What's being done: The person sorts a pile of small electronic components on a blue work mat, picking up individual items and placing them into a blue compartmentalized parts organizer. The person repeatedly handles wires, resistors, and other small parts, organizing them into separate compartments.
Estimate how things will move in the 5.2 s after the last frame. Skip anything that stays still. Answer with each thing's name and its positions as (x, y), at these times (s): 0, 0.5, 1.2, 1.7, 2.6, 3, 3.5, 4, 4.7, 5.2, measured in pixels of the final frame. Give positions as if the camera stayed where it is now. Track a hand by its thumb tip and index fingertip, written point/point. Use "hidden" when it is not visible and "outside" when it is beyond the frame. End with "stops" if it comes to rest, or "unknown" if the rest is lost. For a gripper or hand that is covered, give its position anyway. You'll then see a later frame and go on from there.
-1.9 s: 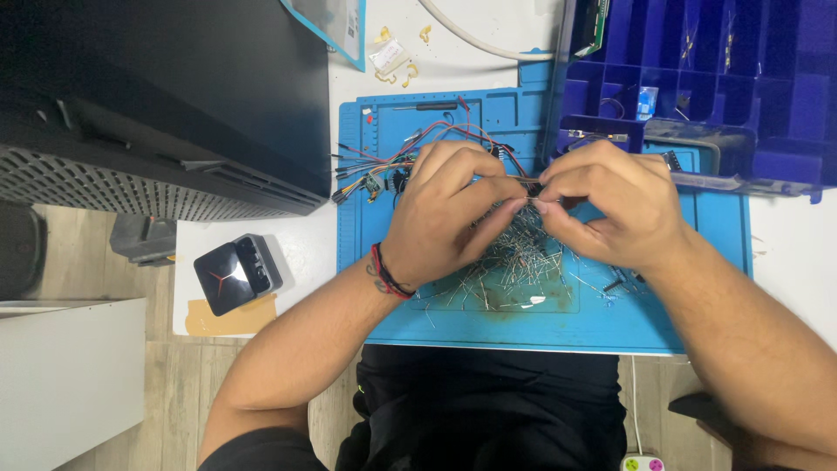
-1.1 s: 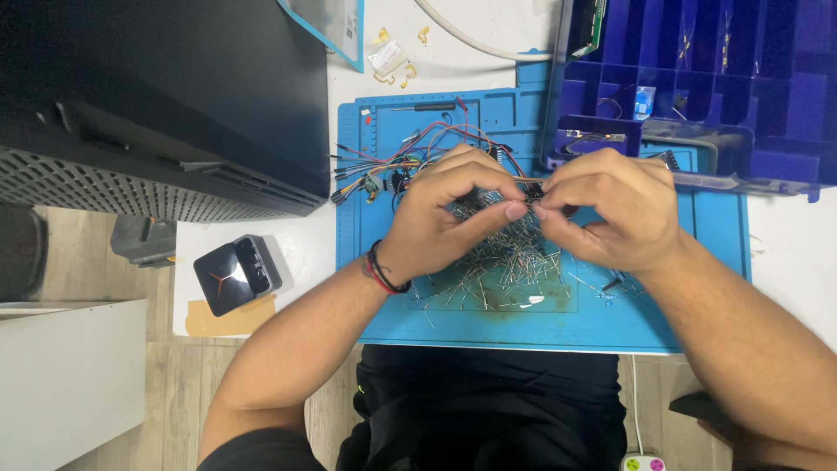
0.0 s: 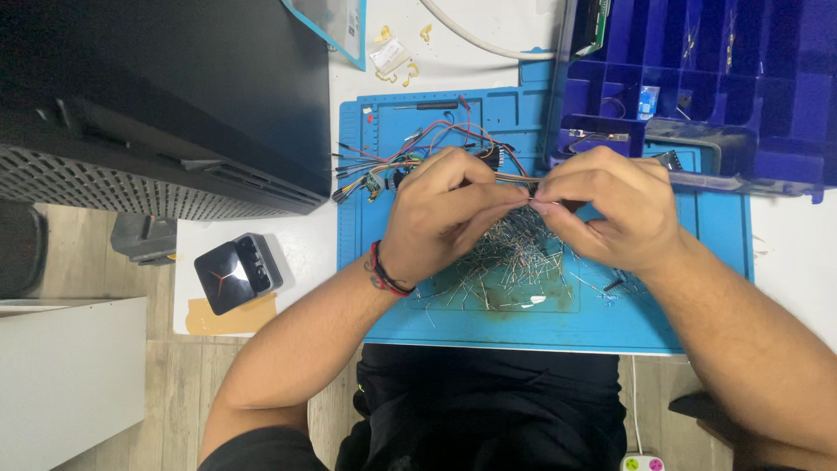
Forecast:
small resistor with thin wire leads: (531, 199) (533, 204) (533, 201) (634, 75) hidden hidden hidden hidden hidden hidden
left hand: (514, 196)/(522, 197) (520, 201)/(523, 201) (517, 198)/(521, 199) (483, 156)/(482, 155) (496, 213)/(507, 207) (500, 219)/(495, 223) (517, 202)/(515, 202) (510, 198)/(509, 202) (529, 205)/(527, 197) (520, 198)/(523, 193)
right hand: (530, 193)/(535, 198) (539, 190)/(540, 199) (541, 189)/(544, 194) (666, 72)/(673, 86) (688, 62)/(676, 71) (605, 122)/(607, 142) (559, 196)/(558, 174) (532, 197)/(544, 197) (538, 190)/(548, 193) (539, 191)/(550, 193)

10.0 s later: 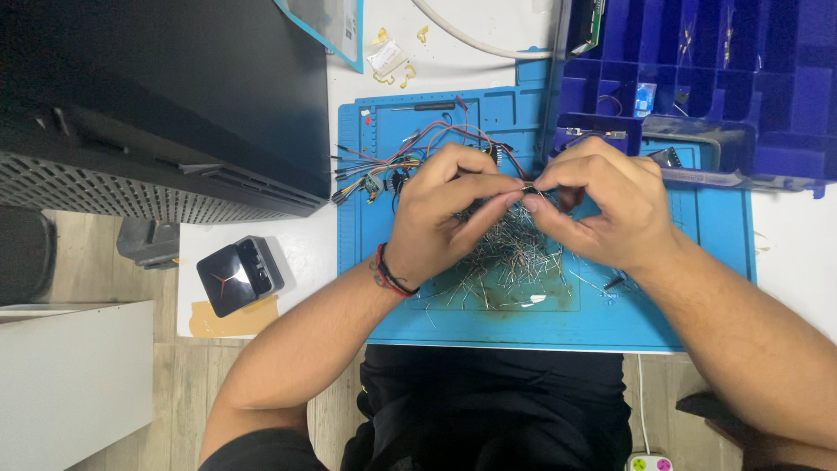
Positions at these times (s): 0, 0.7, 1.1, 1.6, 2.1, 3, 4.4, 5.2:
left hand: (512, 193)/(519, 186) (515, 190)/(517, 185) (509, 190)/(518, 188) (509, 192)/(518, 186) (512, 189)/(516, 187) (515, 188)/(516, 164) (496, 185)/(518, 173) (496, 209)/(494, 226)
right hand: (526, 189)/(540, 186) (531, 186)/(535, 189) (533, 181)/(531, 186) (535, 179)/(534, 180) (533, 178)/(529, 187) (551, 161)/(548, 168) (765, 345)/(788, 353) (738, 234)/(626, 200)

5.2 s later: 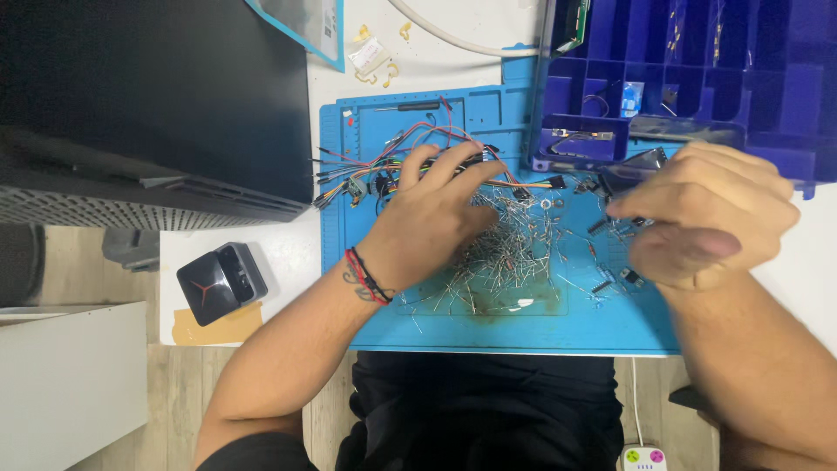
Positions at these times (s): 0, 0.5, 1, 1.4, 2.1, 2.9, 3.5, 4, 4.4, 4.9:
left hand: (483, 213)/(481, 231) (494, 206)/(486, 218) (500, 198)/(492, 211) (508, 211)/(505, 207) (500, 210)/(504, 203) (498, 214)/(507, 205) (488, 194)/(496, 186) (495, 204)/(503, 194) (499, 207)/(507, 198) (479, 229)/(510, 218)
right hand: (723, 250)/(611, 208) (644, 191)/(570, 185) (630, 177)/(563, 186) (609, 188)/(559, 192) (493, 236)/(513, 164) (494, 233)/(511, 171) unknown

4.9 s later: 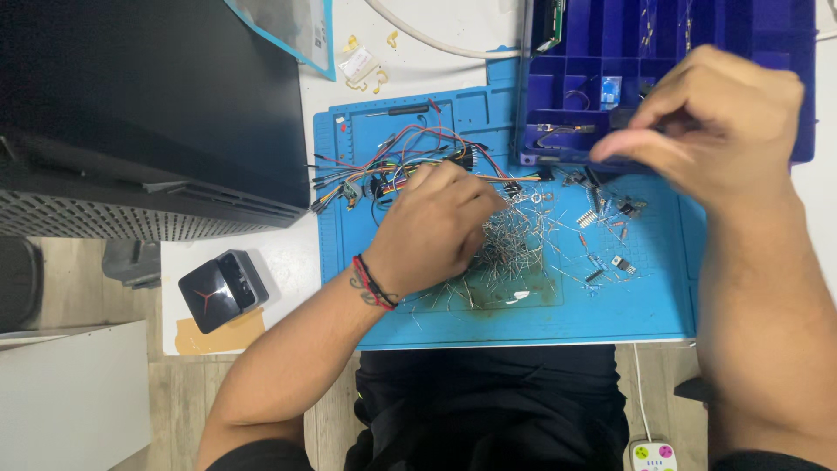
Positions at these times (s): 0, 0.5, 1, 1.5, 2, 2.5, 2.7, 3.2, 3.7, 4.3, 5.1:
small resistor with thin wire leads: hidden hidden hidden hidden hidden (496, 194) (499, 177) (505, 182) (500, 188) stops
left hand: (472, 222)/(502, 210) (492, 221)/(487, 226) (489, 223)/(490, 223) (490, 206)/(488, 212) (485, 203)/(485, 203) (480, 194)/(479, 197) (468, 184)/(473, 181) (496, 209)/(495, 186) (501, 205)/(496, 185) (483, 191)/(489, 186) (486, 194)/(489, 187)
right hand: (590, 153)/(644, 132) (532, 229)/(574, 196) (522, 233)/(566, 208) (516, 235)/(563, 219) (521, 226)/(569, 215) (510, 203)/(520, 167) (521, 178)/(541, 154) (515, 181)/(514, 175) (508, 174)/(512, 184) (502, 172)/(506, 183) (502, 179)/(507, 184)

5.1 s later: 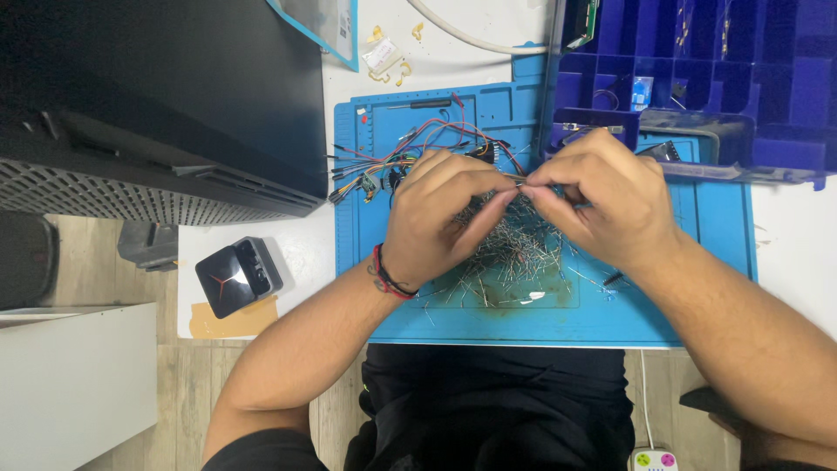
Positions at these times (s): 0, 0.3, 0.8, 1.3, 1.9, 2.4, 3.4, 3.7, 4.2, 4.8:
small resistor with thin wire leads: (521, 186) (521, 191) (522, 199) (525, 202) stops
left hand: (511, 192)/(515, 185) (516, 192)/(523, 185) (518, 202)/(516, 196) (520, 204)/(517, 202) (520, 205)/(520, 206) (518, 203)/(526, 203) (517, 205)/(525, 202) (518, 208)/(524, 205) (524, 214)/(517, 209) (519, 209)/(520, 205)
right hand: (527, 178)/(532, 183) (528, 182)/(531, 185) (525, 194)/(528, 196) (526, 188)/(535, 198) (529, 195)/(534, 207) (531, 187)/(535, 198) (529, 194)/(536, 203) (529, 198)/(538, 205) stops

